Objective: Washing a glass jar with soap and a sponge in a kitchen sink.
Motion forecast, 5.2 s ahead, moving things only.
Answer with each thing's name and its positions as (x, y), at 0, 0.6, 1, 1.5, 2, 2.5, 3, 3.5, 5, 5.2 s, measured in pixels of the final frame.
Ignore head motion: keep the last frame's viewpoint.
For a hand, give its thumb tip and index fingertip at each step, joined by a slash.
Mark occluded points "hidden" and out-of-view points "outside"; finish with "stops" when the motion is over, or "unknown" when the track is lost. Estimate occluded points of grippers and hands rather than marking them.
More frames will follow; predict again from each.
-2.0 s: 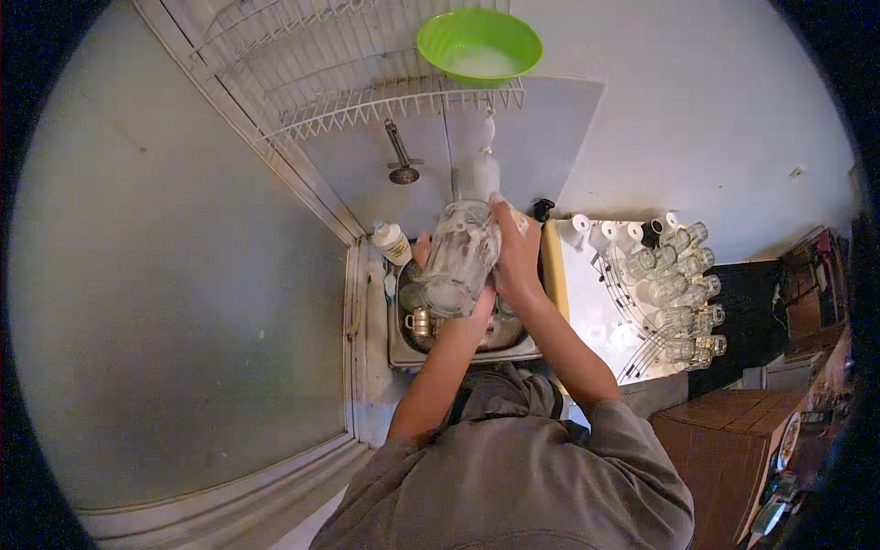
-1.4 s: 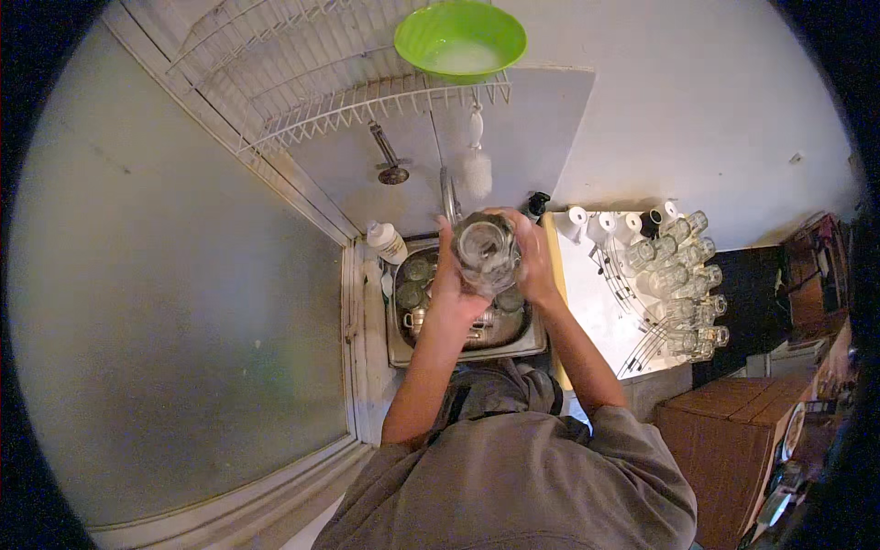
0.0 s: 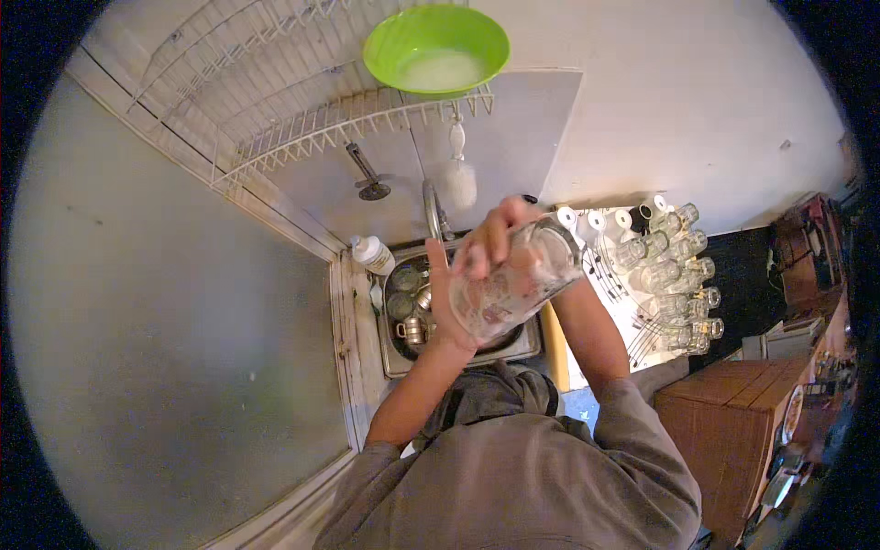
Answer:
clear glass jar: (514, 279) (509, 267) (493, 251) (462, 244) (477, 251) (473, 283) (474, 295) (491, 281) (474, 293) (478, 293)
left hand: (447, 246)/(475, 227) (424, 243)/(494, 223) (408, 236)/(479, 210) (410, 268)/(461, 225) (402, 269)/(451, 232) (403, 277)/(460, 242) (401, 280)/(454, 255) (427, 258)/(455, 248) (485, 332)/(458, 272) (497, 330)/(458, 258)
right hand: (522, 200)/(492, 253) (512, 176)/(479, 242) (555, 170)/(491, 200) (485, 295)/(508, 228) (474, 291)/(450, 266) (531, 255)/(464, 216) (518, 370)/(465, 251) (505, 253)/(464, 252) (491, 286)/(491, 276) (490, 285)/(484, 268)

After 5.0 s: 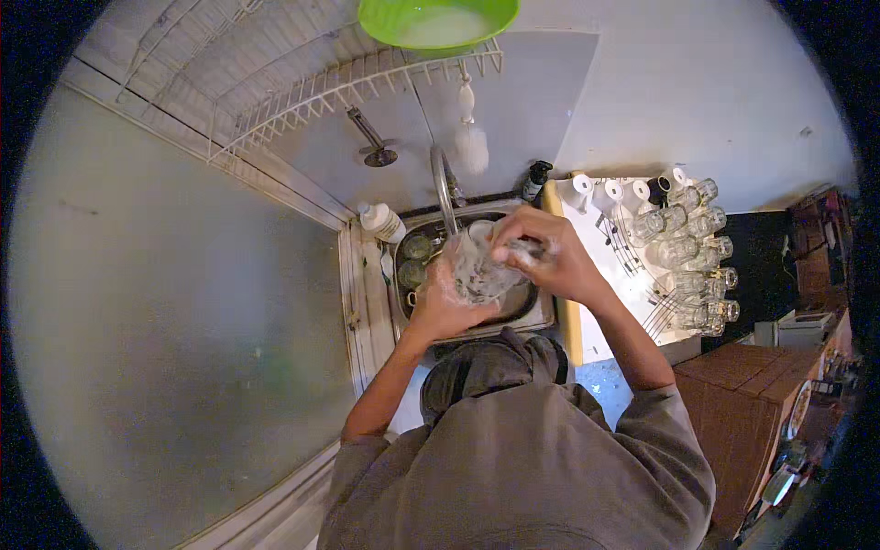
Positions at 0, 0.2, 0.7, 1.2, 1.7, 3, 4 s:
clear glass jar: (484, 263) (488, 263) (480, 277) (469, 283) (480, 277) (496, 310) (470, 294)
left hand: (496, 303)/(467, 241) (508, 301)/(467, 226) (512, 296)/(497, 238) (489, 283)/(473, 246) (493, 278)/(490, 246) (509, 322)/(488, 284) (486, 307)/(456, 261)
right hand: (501, 256)/(502, 245) (501, 255)/(493, 236) (505, 297)/(484, 277) (490, 296)/(481, 286) (482, 274)/(470, 266) (530, 347)/(529, 329) (465, 365)/(464, 314)

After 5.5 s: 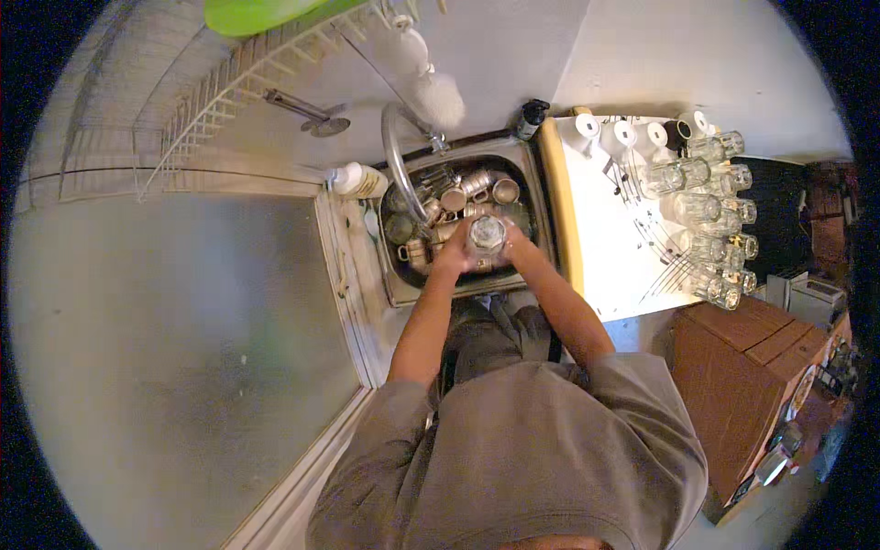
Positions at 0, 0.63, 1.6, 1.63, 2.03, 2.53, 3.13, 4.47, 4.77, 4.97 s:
clear glass jar: (487, 238) (498, 236) (498, 258) (502, 259) (495, 262) (498, 263) (495, 235) (502, 239) (494, 263) (489, 284)
yellow sponge: hidden hidden hidden hidden (488, 282) (516, 271) (538, 229) (541, 214) (538, 227) (537, 234)
left hand: (468, 219)/(479, 216) (477, 228)/(498, 209) (446, 225)/(498, 222) (449, 223)/(505, 220) (442, 226)/(501, 220) (439, 229)/(490, 209) (438, 222)/(493, 198) (440, 230)/(500, 210) (435, 247)/(493, 228) (442, 268)/(479, 246)
right hand: (479, 216)/(466, 216) (524, 216)/(512, 211) (525, 236)/(491, 242) (532, 240)/(497, 242) (508, 304)/(493, 287) (533, 282)/(526, 275) (541, 229)/(529, 218) (532, 217)/(525, 193) (526, 201)/(487, 227) (492, 258)/(478, 250)

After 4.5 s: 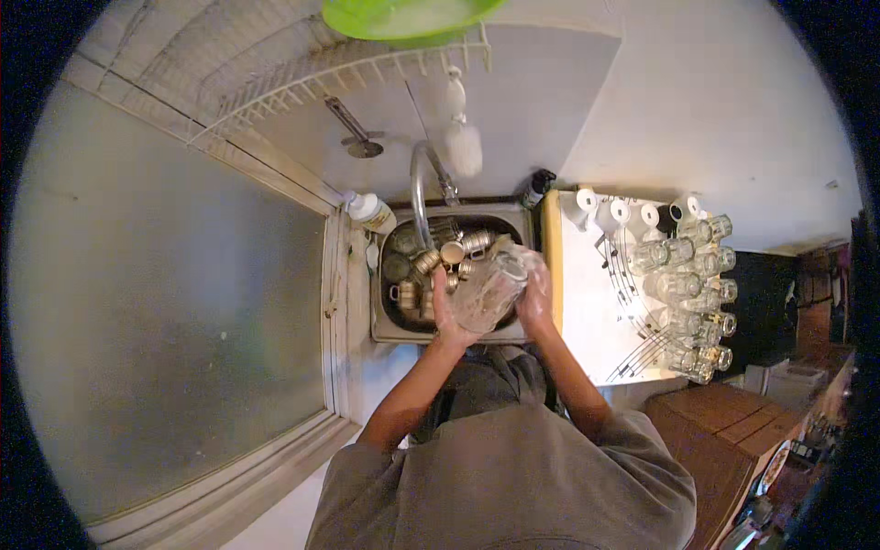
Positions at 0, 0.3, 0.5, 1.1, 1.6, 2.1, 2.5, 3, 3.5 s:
clear glass jar: (491, 287) (479, 310) (471, 329) (433, 328) (456, 321) (444, 289) (451, 270) stops
yellow sponge: (529, 269) (525, 286) (523, 295) (518, 313) (521, 317) (521, 317) (521, 317) (521, 317) hidden
left hand: (437, 269)/(494, 261) (429, 283)/(484, 277) (431, 306)/(468, 292) (405, 332)/(426, 312) (459, 322)/(457, 313) (471, 298)/(430, 267) (472, 285)/(436, 247) (474, 279)/(447, 242) (464, 283)/(440, 239)
right hand: (521, 272)/(519, 250) (518, 261)/(479, 278) (479, 304)/(467, 297) (514, 334)/(502, 318) (472, 295)/(458, 294) (457, 265)/(436, 276) (453, 225)/(456, 201) (457, 227)/(458, 191) (455, 233)/(458, 198)

